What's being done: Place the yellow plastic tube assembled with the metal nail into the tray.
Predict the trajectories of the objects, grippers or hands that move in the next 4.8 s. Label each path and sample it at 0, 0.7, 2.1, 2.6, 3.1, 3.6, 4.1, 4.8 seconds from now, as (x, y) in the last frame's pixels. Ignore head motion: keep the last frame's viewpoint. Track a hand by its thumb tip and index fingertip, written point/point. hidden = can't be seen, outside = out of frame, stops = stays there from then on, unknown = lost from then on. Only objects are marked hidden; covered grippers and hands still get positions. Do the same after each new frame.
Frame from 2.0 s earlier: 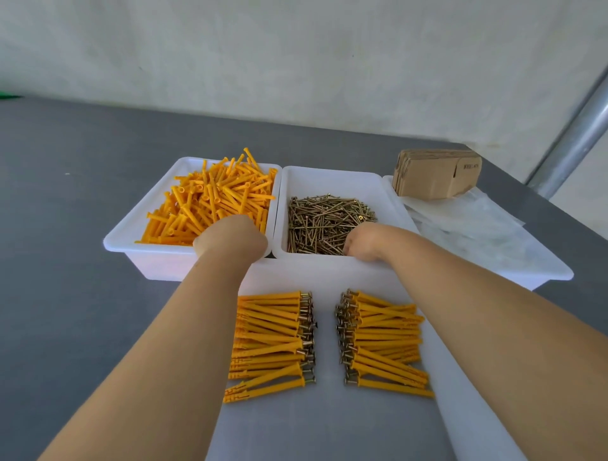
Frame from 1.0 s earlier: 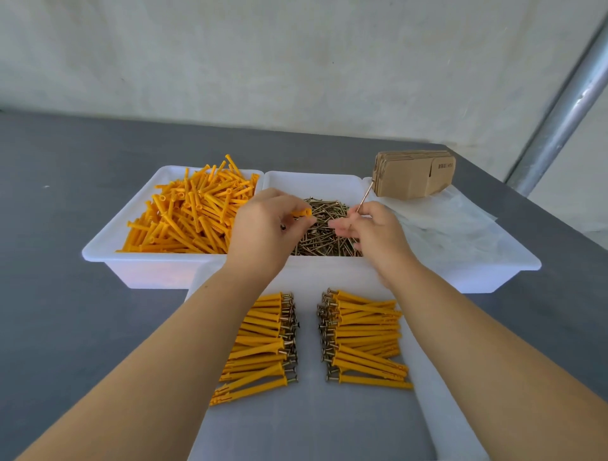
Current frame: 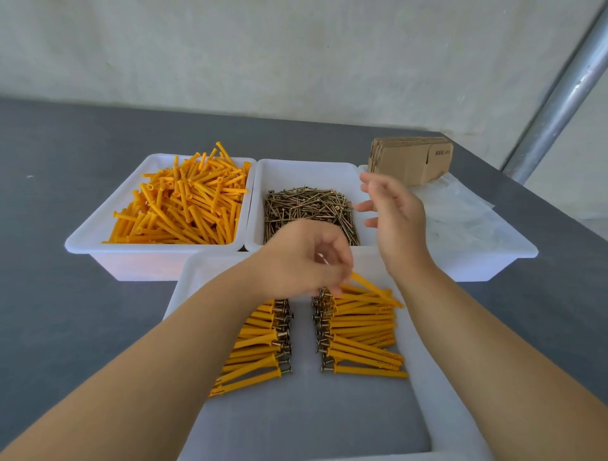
yellow plastic tube: hidden hidden hidden hidden (293, 259) (298, 265) (371, 315) hidden
left hand: (347, 270)/(347, 267) (343, 320)/(354, 335) (225, 224)/(227, 235) (225, 193)/(213, 174) (310, 220)/(315, 218) (318, 229)/(320, 220) (346, 286)/(351, 280) (348, 332)/(356, 331)
right hand: (375, 182)/(361, 174) (370, 192)/(360, 185) (320, 239)/(328, 251) (336, 223)/(334, 210) (350, 182)/(360, 166) (341, 188)/(343, 175) (380, 187)/(364, 185) (377, 196)/(362, 195)

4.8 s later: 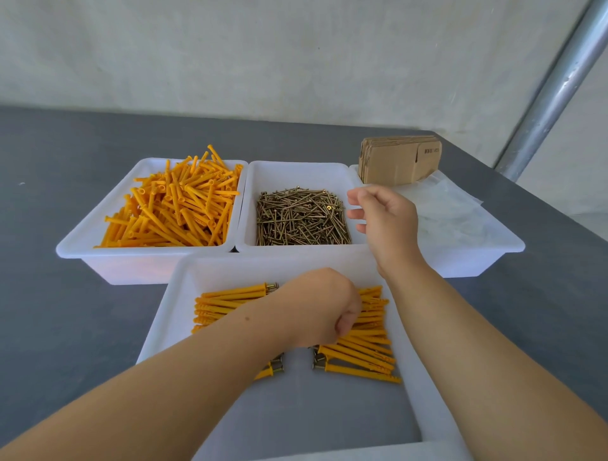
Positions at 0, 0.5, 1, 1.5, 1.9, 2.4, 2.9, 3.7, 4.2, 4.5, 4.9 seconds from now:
yellow plastic tube: hidden hidden hidden hidden hidden hidden hidden (232, 203) (280, 216) (290, 224) (304, 234)
metal nail: hidden hidden hidden hidden hidden (339, 210) (342, 210) hidden hidden hidden (340, 194)
left hand: (338, 329)/(346, 328) (347, 336)/(344, 321) (206, 207)/(215, 200) (212, 234)/(214, 234) (212, 231)/(211, 245) (216, 231)/(208, 247) (182, 235)/(188, 231) (181, 180)/(201, 154) (248, 189)/(263, 186) (304, 215)/(313, 193) (306, 227)/(314, 241)
right hand: (364, 195)/(348, 193) (359, 199)/(344, 200) (332, 226)/(321, 220) (316, 244)/(322, 247) (327, 238)/(333, 238) (361, 189)/(357, 190) (348, 202)/(351, 186) (324, 204)/(331, 209) (301, 216)/(300, 221) (307, 215)/(307, 223) (352, 181)/(337, 186)

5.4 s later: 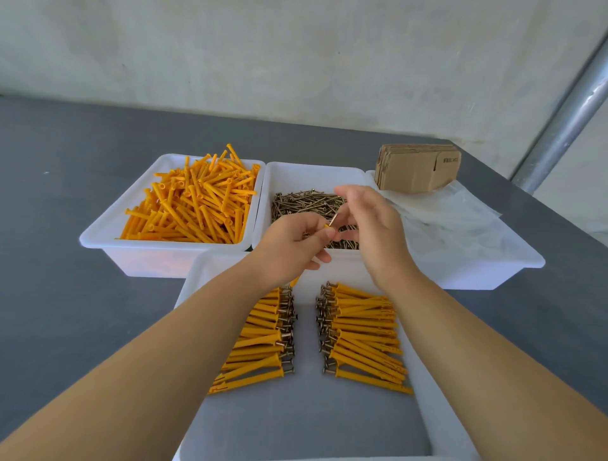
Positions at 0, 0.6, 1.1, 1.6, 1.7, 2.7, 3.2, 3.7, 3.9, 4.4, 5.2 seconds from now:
yellow plastic tube: (307, 262) (363, 302) hidden hidden hidden (372, 352) stops
yellow plastic tube: hidden hidden hidden hidden hidden hidden hidden hidden hidden (282, 207) (326, 230)
metal nail: hidden hidden hidden hidden hidden hidden hidden hidden hidden (341, 199) (357, 205)
left hand: (328, 229)/(330, 241) (341, 299)/(341, 289) (360, 313)/(361, 318) (361, 339)/(361, 337) (362, 350)/(359, 345) (229, 233)/(231, 233) (230, 232)/(229, 236) (234, 205)/(230, 192) (232, 195)/(225, 180) (273, 188)/(276, 171) (315, 234)/(298, 227)
right hand: (346, 193)/(329, 196) (377, 188)/(356, 194) (373, 194)/(355, 201) (369, 196)/(352, 205) (368, 197)/(351, 206) (325, 239)/(319, 240) (326, 248)/(332, 251) (341, 227)/(332, 223) (352, 225)/(341, 220) (360, 202)/(357, 198) (343, 211)/(343, 202)

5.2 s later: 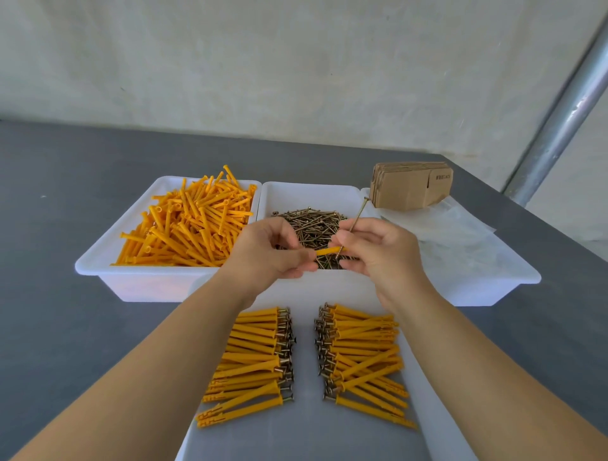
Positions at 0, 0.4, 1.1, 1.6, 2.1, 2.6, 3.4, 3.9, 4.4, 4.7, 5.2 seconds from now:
yellow plastic tube: (323, 252) (327, 285) (324, 300) (377, 295) (374, 350) hidden hidden hidden hidden hidden hidden
metal nail: (352, 226) (375, 211) (336, 249) hidden hidden hidden hidden hidden hidden hidden hidden
yellow plastic tube: hidden hidden hidden hidden hidden hidden hidden hidden (234, 203) (288, 253) (314, 253)
metal nail: hidden hidden hidden hidden hidden hidden hidden hidden (355, 220) (353, 231) (334, 250)
left hand: (312, 257)/(295, 250) (328, 288)/(347, 245) (335, 263)/(337, 247) (346, 283)/(346, 281) (354, 328)/(345, 335) (368, 372)/(355, 357) (223, 252)/(224, 263) (224, 250)/(224, 262) (236, 215)/(226, 174) (293, 223)/(303, 211) (314, 259)/(315, 248)
right hand: (339, 233)/(339, 224) (361, 215)/(407, 177) (332, 229)/(329, 213) (405, 205)/(385, 199) (397, 212)/(380, 208) (379, 218)/(365, 216) (342, 246)/(330, 246) (329, 266)/(334, 277) (347, 222)/(369, 194) (350, 234)/(357, 204) (342, 250)/(330, 244)

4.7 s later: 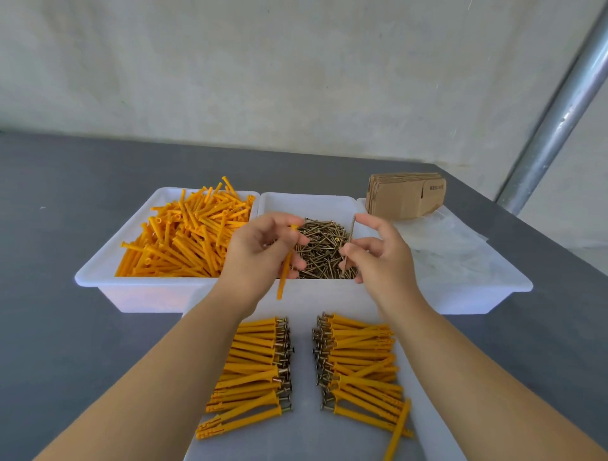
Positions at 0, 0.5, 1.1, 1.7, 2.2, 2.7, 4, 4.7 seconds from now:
yellow plastic tube: (398, 430) (398, 430) (398, 430) (398, 430) (398, 430) (387, 394) (385, 425) (385, 425)
yellow plastic tube: (287, 263) (312, 263) (340, 281) hidden hidden hidden hidden hidden
metal nail: (350, 241) (331, 260) (352, 280) hidden hidden hidden hidden hidden
left hand: (291, 234)/(301, 222) (312, 269)/(314, 258) (348, 287)/(352, 257) (352, 306)/(353, 310) (389, 372)/(381, 365) (367, 395)/(384, 390) (320, 250)/(319, 254) (217, 270)/(200, 264)
right hand: (347, 244)/(353, 216) (339, 260)/(328, 254) (345, 227)/(326, 208) (403, 219)/(395, 207) (392, 226)/(383, 215) (389, 228)/(386, 217) (374, 236)/(371, 223) (327, 291)/(332, 291)

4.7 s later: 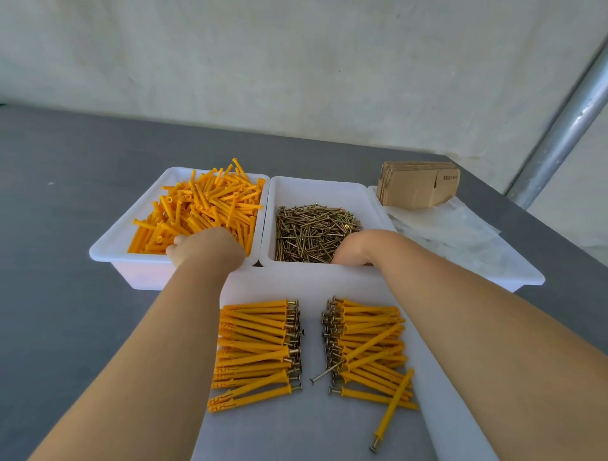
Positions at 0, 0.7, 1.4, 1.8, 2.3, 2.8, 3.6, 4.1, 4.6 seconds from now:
yellow plastic tube: hidden hidden (335, 242) (313, 259) (284, 280) (255, 302) hidden hidden hidden
yellow plastic tube: hidden hidden hidden hidden hidden hidden hidden (248, 205) (333, 251)
metal nail: hidden hidden hidden hidden hidden hidden hidden (334, 218) (371, 230)
left hand: (227, 251)/(210, 244) (280, 179)/(282, 182) (335, 244)/(335, 237) (340, 254)/(341, 248) (334, 252)/(325, 223) (223, 247)/(223, 237) (227, 211)/(227, 207) (257, 196)/(264, 185) (335, 254)/(338, 246)
right hand: (336, 276)/(340, 277) (354, 232)/(349, 233) (342, 233)/(332, 228) (340, 235)/(326, 212) (329, 244)/(325, 243) (268, 293)/(278, 292) (314, 259)/(318, 256) (344, 234)/(332, 221) (366, 228)/(386, 201)

